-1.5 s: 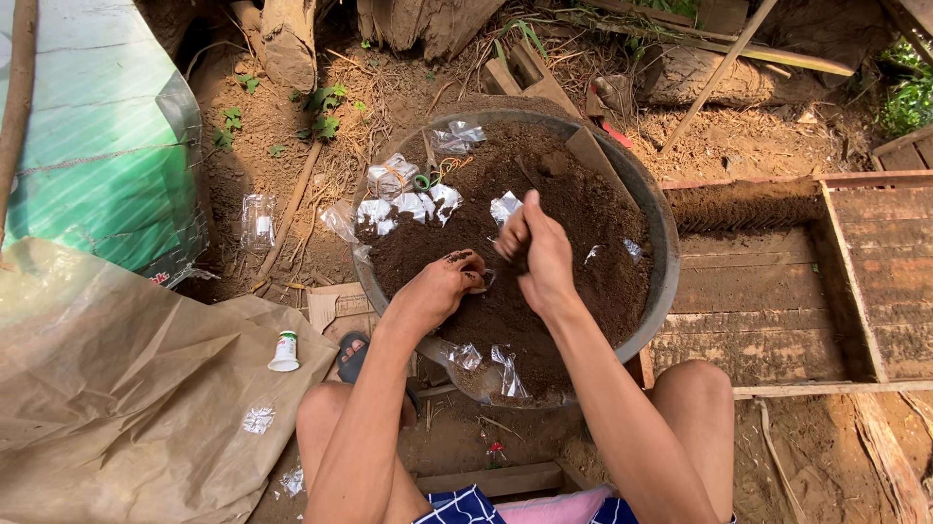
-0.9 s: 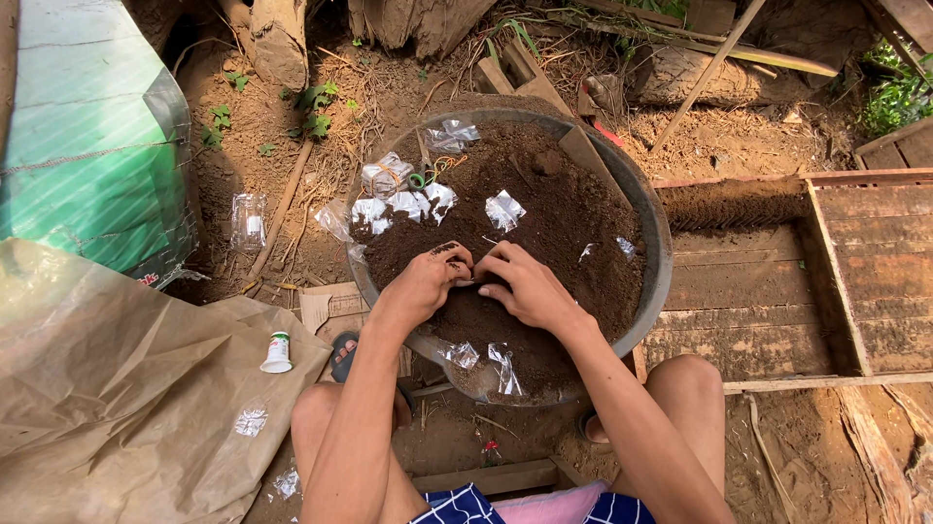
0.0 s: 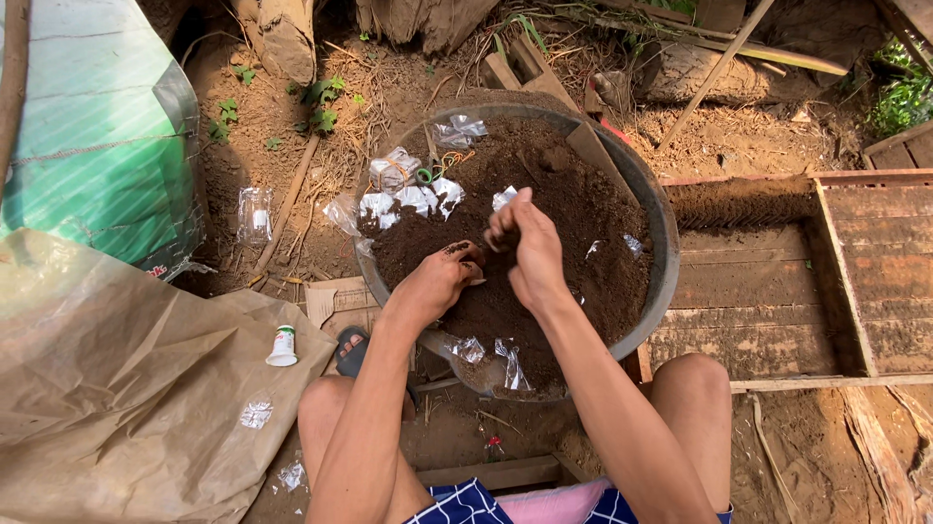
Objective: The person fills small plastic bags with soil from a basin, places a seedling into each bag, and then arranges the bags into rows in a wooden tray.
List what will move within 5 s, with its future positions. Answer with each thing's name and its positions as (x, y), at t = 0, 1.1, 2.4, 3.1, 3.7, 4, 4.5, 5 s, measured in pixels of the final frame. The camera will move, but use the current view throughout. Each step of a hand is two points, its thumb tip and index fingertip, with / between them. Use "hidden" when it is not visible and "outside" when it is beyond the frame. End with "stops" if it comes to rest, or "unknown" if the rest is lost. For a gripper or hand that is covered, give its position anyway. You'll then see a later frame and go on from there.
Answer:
small clear plastic bag: (474, 268) (476, 267) (475, 239) (488, 250) (493, 246) (482, 239) (485, 235) (465, 233)
left hand: (479, 276)/(475, 281) (469, 272)/(466, 280) (443, 215)/(480, 214) (451, 219)/(503, 236) (463, 220)/(504, 244) (455, 215)/(499, 240) (471, 218)/(504, 225) (436, 216)/(469, 220)
right hand: (532, 188)/(509, 224) (503, 288)/(501, 288) (493, 286)/(496, 255) (547, 153)/(544, 201) (518, 144)/(505, 181) (480, 251)/(488, 238) (492, 247)/(492, 235) (489, 293)/(486, 276)

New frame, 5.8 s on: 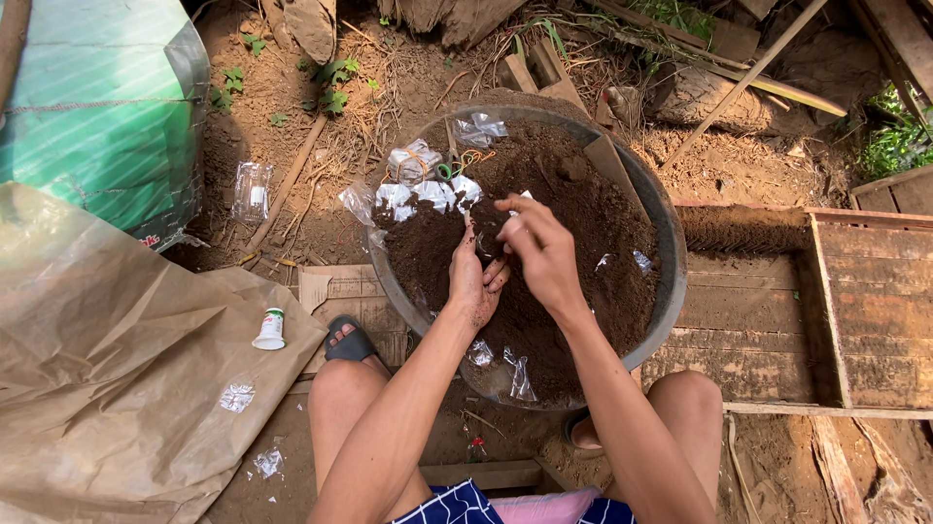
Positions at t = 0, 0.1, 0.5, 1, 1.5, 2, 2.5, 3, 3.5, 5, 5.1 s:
small clear plastic bag: (488, 245) (487, 245) (500, 240) (499, 245) (471, 238) (492, 242) (494, 245) (489, 242) (505, 236) (624, 262) (621, 261)
left hand: (472, 217)/(499, 231) (470, 220)/(493, 234) (482, 223)/(505, 235) (482, 219)/(509, 237) (450, 211)/(492, 224) (474, 214)/(498, 238) (480, 218)/(496, 243) (474, 218)/(500, 235) (467, 218)/(501, 211) (485, 215)/(481, 190) (474, 237)/(482, 188)
right hand: (509, 220)/(499, 238) (486, 254)/(490, 236) (494, 254)/(520, 249) (491, 250)/(501, 222) (498, 297)/(497, 286) (561, 172)/(569, 214) (537, 167)/(534, 205) (526, 231)/(499, 232) (503, 255)/(521, 231) (620, 266)/(629, 258) (617, 266)/(628, 255)

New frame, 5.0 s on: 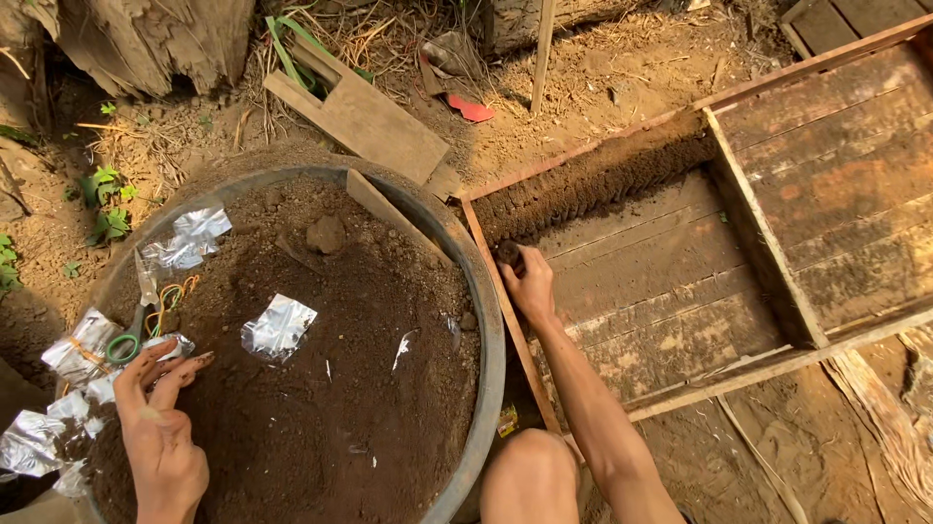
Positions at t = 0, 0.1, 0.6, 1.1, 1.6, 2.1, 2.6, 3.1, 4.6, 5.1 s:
bunch of clear plastic bags: (278, 327) (278, 327) (278, 327) (278, 327) (278, 327) (278, 327) (278, 327) (292, 316) (232, 441) (234, 445)
left hand: (166, 400)/(172, 350) (174, 429)/(168, 350) (153, 405)/(196, 362) (167, 431)/(176, 352) (171, 417)/(208, 360) (177, 401)/(214, 357) (149, 410)/(198, 357) (80, 446)/(180, 393) (193, 396)/(222, 411) (207, 407)/(225, 421)
right hand: (505, 263)/(513, 248) (504, 263)/(511, 245) (504, 264)/(505, 244) (501, 267)/(505, 248) (507, 272)/(514, 241) (492, 278)/(510, 239) (427, 265)/(417, 258) (308, 312)/(320, 295) (248, 382)/(260, 393) (248, 387)/(256, 365)

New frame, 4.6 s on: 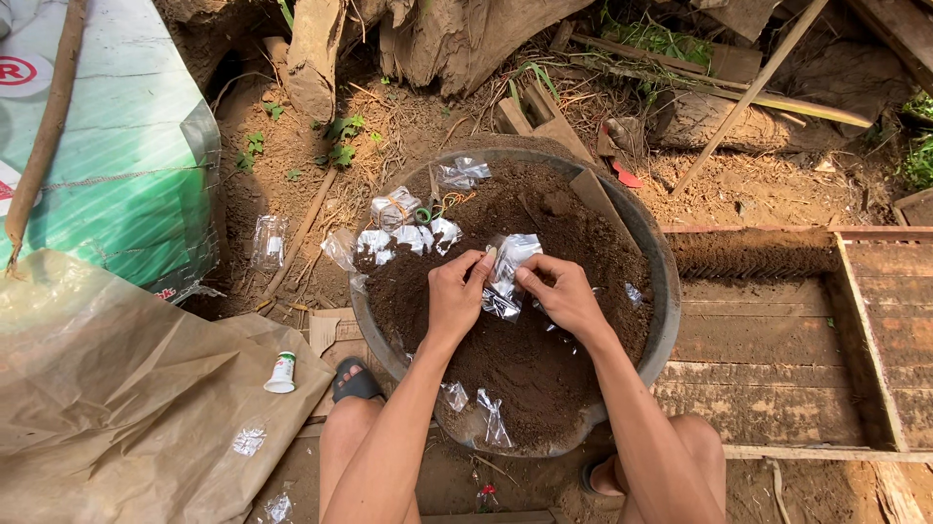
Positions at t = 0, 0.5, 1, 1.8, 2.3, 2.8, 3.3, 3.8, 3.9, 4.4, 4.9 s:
small clear plastic bag: (499, 277) (500, 277) (504, 295) (511, 299) (509, 297) (503, 298) (510, 305) (500, 304) (494, 303) (463, 305) (458, 299)
bunch of clear plastic bags: (504, 293) (503, 296) (506, 306) (517, 307) (512, 305) (503, 306) (516, 313) (504, 310) (498, 308) (527, 277) (543, 264)
left hand: (491, 254)/(497, 273) (501, 263)/(502, 279) (515, 278)/(517, 264) (515, 292)/(515, 279) (513, 278)/(508, 294) (506, 268)/(497, 293) (509, 281)/(493, 306) (499, 315)/(500, 326) (485, 313)/(488, 324) (437, 305)/(455, 316) (429, 301)/(446, 313)
right hand: (514, 265)/(513, 277) (511, 269)/(511, 260) (505, 278)/(519, 304) (525, 285)/(531, 310) (537, 268)/(510, 273) (510, 278)/(509, 287) (518, 270)/(526, 293) (506, 297)/(521, 313) (497, 290)/(503, 306) (528, 280)/(524, 277) (491, 310)/(483, 292)

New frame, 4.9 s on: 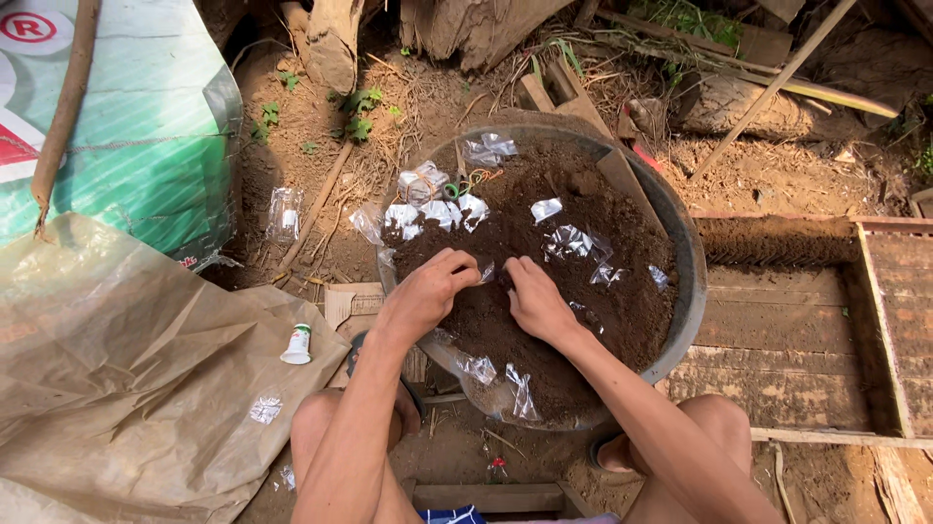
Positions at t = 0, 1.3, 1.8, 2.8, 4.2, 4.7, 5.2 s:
left hand: (457, 274)/(473, 287) (476, 276)/(499, 286) (478, 280)/(493, 288) (482, 282)/(487, 289) (483, 280)/(495, 286) (478, 285)/(479, 295) (480, 293)/(477, 294)
right hand: (513, 286)/(506, 268) (530, 253)/(528, 287) (505, 251)/(495, 254) (512, 302)/(514, 304) (510, 272)/(503, 270) (511, 293)/(518, 301) (513, 196)/(513, 240)

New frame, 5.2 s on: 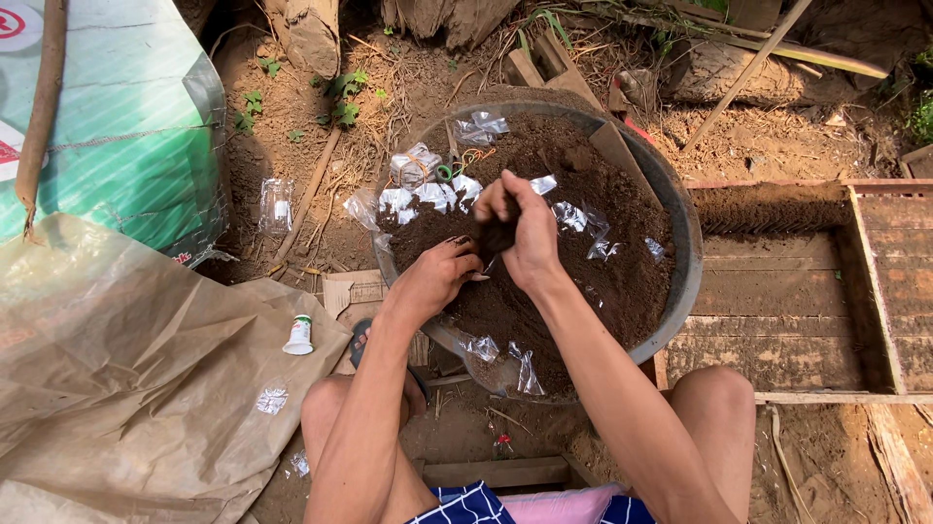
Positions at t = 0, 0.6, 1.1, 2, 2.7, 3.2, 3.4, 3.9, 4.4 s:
small clear plastic bag: (484, 266) (486, 255) (493, 243) (466, 244) (492, 250) (491, 252) (487, 255) (494, 250) (496, 244)
left hand: (479, 273)/(476, 274) (479, 250)/(483, 255) (475, 223)/(500, 219) (426, 221)/(474, 221) (452, 224)/(506, 238) (457, 224)/(502, 239) (452, 217)/(486, 240) (461, 222)/(499, 241) (468, 214)/(507, 231)
right hand: (507, 172)/(510, 216) (495, 265)/(498, 256) (500, 240)/(501, 238) (495, 287)/(496, 272) (513, 148)/(517, 193) (507, 165)/(497, 212) (490, 228)/(488, 244) (510, 234)/(491, 229) (489, 273)/(492, 244)

